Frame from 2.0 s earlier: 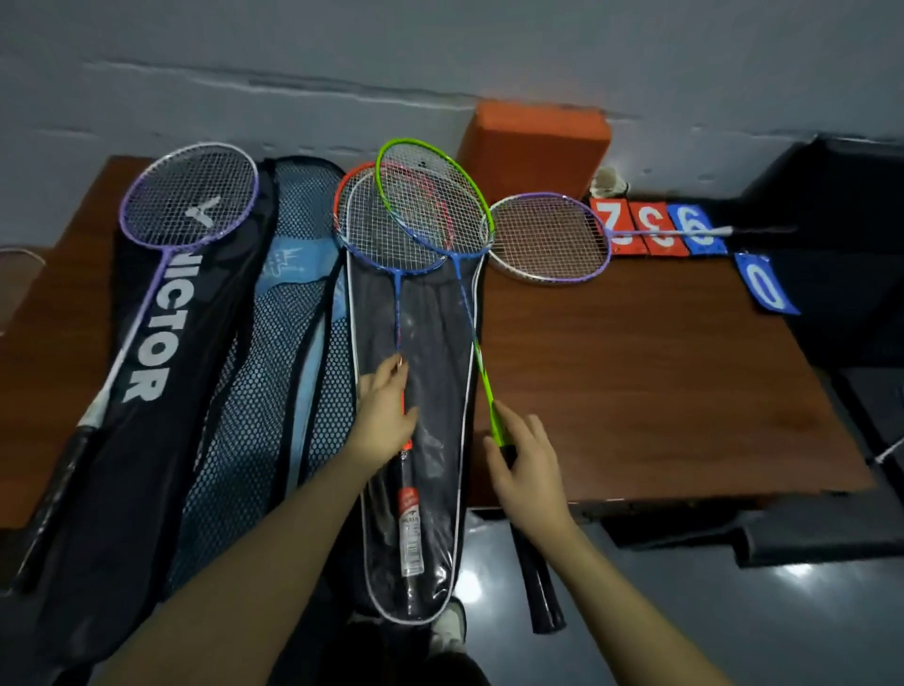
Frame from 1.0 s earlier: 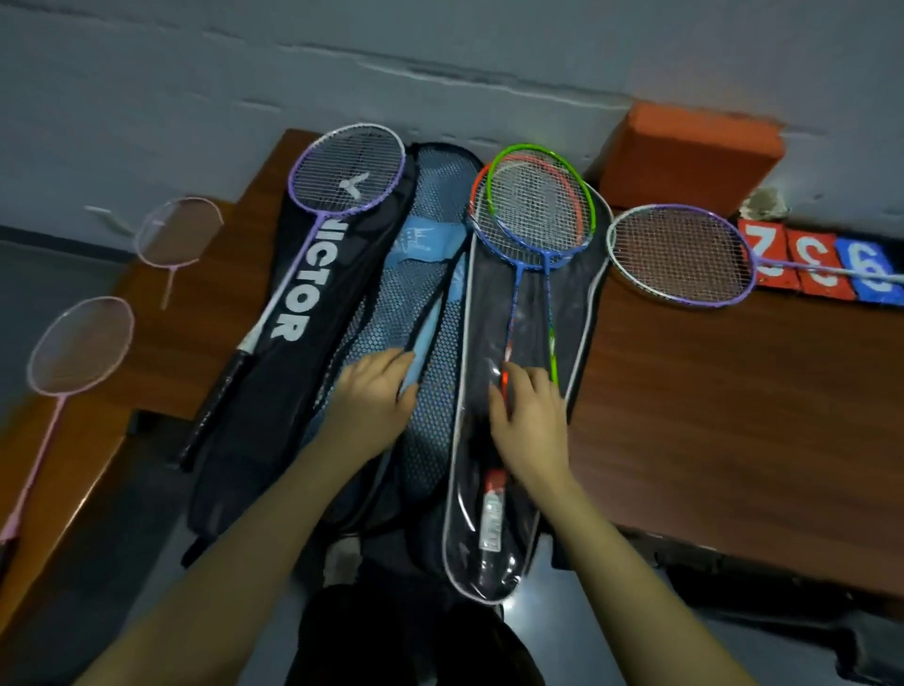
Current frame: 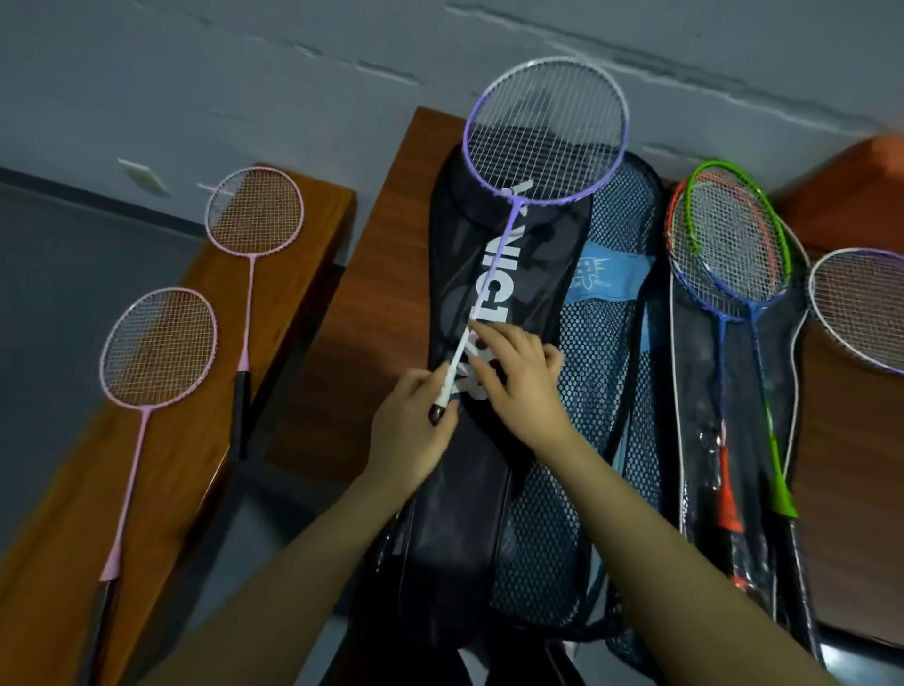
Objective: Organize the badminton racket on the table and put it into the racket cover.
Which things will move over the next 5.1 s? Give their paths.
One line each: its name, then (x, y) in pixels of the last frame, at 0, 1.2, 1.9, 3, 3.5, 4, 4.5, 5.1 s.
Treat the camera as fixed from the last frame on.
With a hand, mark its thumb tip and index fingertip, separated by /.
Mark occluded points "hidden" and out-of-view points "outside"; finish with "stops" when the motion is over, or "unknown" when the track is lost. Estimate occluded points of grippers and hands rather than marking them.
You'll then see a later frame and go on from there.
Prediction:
purple and white badminton racket: (508, 229) (747, 319) (733, 315) stops
purple and white badminton racket: (869, 314) outside (889, 364) (891, 459) outside (844, 407) (762, 311) (823, 337)
left hand: (456, 399)/(451, 360) (825, 471)/(775, 417) (819, 449)/(783, 414) (882, 487)/(836, 435) (889, 506)/(858, 453) (861, 362)/(829, 315) (752, 290)/(737, 261) (816, 347)/(810, 306)
right hand: (473, 355)/(470, 323) (855, 404)/(862, 376) (891, 427)/(874, 396) outside outside outside/(885, 378) (771, 307)/(773, 281) (847, 381)/(843, 362)

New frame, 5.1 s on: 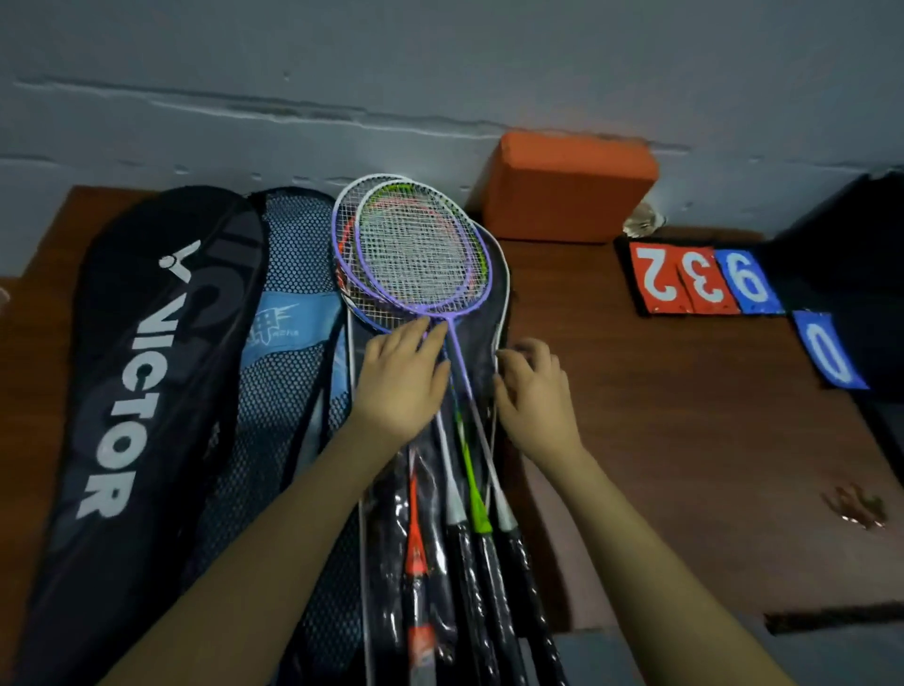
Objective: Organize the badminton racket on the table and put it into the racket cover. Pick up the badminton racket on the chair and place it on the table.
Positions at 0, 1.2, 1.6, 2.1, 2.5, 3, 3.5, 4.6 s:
left hand: (446, 357)/(441, 315) outside outside outside outside outside outside outside
right hand: (499, 379)/(501, 359) outside outside outside outside outside outside outside

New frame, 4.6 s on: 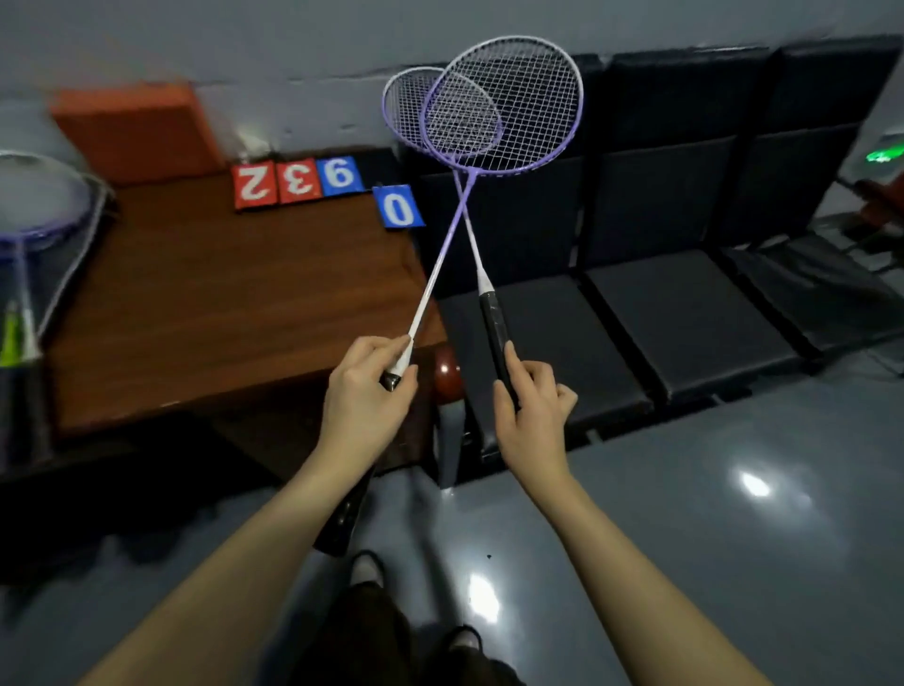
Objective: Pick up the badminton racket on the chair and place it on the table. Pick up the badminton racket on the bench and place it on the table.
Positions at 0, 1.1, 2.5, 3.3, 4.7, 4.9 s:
purple and white badminton racket: (463, 201) outside outside outside hidden hidden
purple and white badminton racket: (460, 191) outside outside outside hidden hidden
left hand: (412, 369)/(408, 336) outside outside outside outside outside
right hand: (501, 382)/(505, 342) outside outside/(2, 351) (30, 373)/(30, 353) outside outside

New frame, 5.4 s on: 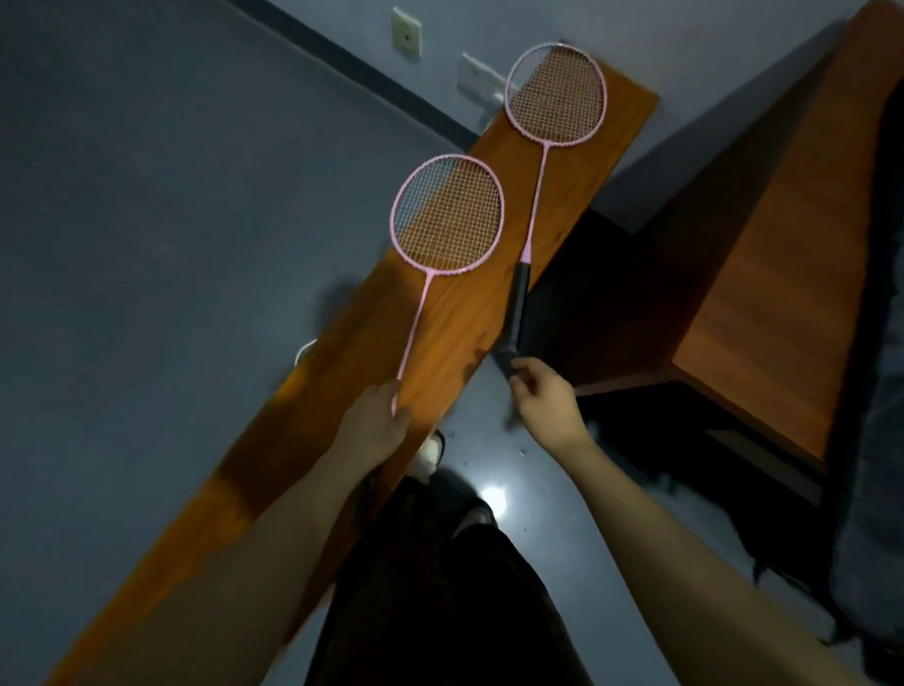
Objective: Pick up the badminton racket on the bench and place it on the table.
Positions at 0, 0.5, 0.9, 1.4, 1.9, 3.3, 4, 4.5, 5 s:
pink badminton racket: (425, 293) (427, 289) (432, 264) (449, 205) (637, 155) outside outside outside outside
pink badminton racket: (544, 163) (540, 160) (544, 161) (555, 127) outside outside outside outside outside
left hand: (413, 406)/(407, 395) (425, 331)/(418, 293) (420, 302)/(422, 282) (438, 252)/(438, 235) (636, 317)/(651, 250) outside outside outside outside
right hand: (516, 378)/(512, 360) (501, 316)/(520, 290) (495, 296)/(528, 275) (513, 279)/(546, 250) (781, 432)/(877, 356) outside outside outside outside

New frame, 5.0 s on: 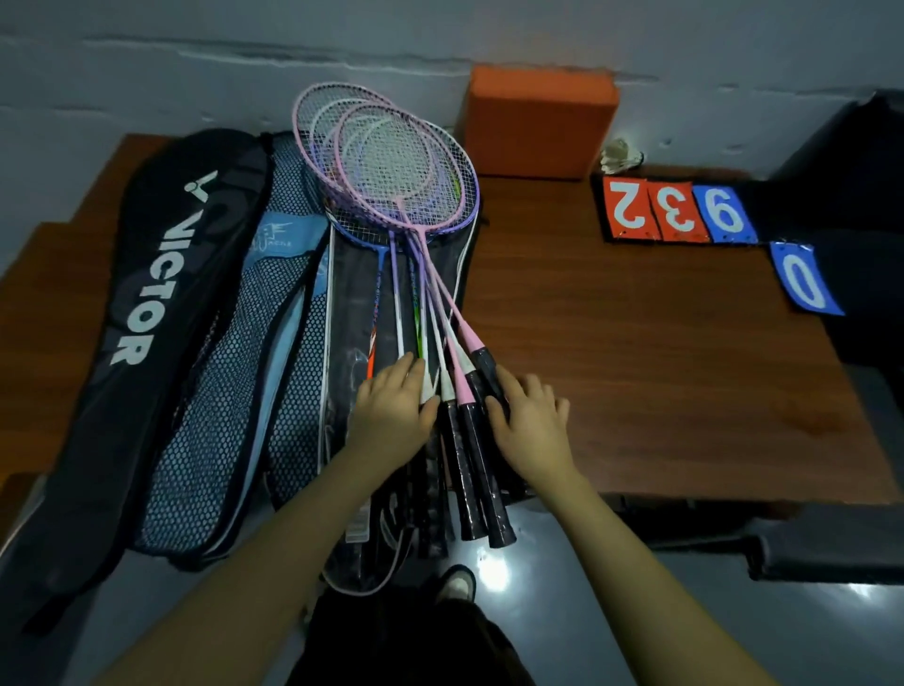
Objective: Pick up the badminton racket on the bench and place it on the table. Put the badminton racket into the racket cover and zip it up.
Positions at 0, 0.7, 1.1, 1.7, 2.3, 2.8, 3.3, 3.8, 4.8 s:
black Victor racket cover: (138, 348) (138, 348) (135, 349) (66, 341) (28, 338) (82, 312) (110, 285) (250, 298) (281, 297)
left hand: (438, 398)/(422, 366) (159, 399)/(137, 374) (161, 417)/(152, 376) (34, 387)/(37, 346) outside (22, 271)/(14, 223) (34, 262)/(25, 219) (190, 273)/(182, 242) (286, 277)/(280, 250)
right hand: (494, 393)/(499, 360) (193, 367)/(198, 340) (162, 364)/(178, 332) (110, 351)/(150, 314) (41, 327)/(52, 284) (103, 316)/(105, 271) (151, 277)/(155, 235) (286, 290)/(287, 252) (456, 314)/(455, 293)

